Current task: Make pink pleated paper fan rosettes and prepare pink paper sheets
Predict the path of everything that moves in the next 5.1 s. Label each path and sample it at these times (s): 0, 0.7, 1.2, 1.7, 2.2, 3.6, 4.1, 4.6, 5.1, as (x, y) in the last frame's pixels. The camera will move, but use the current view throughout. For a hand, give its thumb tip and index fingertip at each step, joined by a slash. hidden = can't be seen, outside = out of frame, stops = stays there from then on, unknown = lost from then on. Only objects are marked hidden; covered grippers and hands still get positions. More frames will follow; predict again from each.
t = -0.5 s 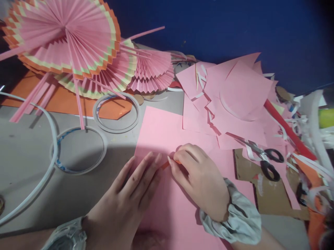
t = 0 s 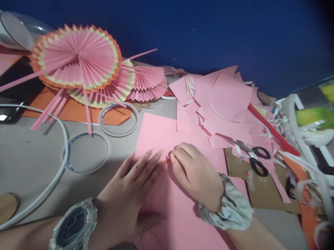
left hand: (168, 214)/(165, 163) (167, 216)/(165, 164) (164, 212)/(164, 164) (165, 211)/(163, 165) (162, 207)/(162, 164) (164, 212)/(165, 163) (166, 233)/(173, 225) (172, 247)/(182, 237) (171, 235)/(178, 229)
right hand: (172, 159)/(172, 164) (181, 154)/(179, 162) (176, 155)/(174, 159) (174, 155)/(173, 159) (174, 156)/(173, 158) (175, 152)/(179, 156) (193, 159)/(184, 155) (198, 177)/(180, 161) (156, 218)/(148, 183)

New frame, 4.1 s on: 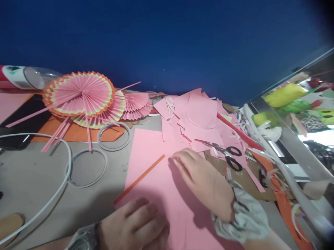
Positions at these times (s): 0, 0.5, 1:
left hand: (160, 231)/(166, 224) (167, 245)/(176, 236) (166, 235)/(173, 231)
right hand: (177, 162)/(171, 160) (184, 178)/(169, 167) (152, 222)/(143, 189)

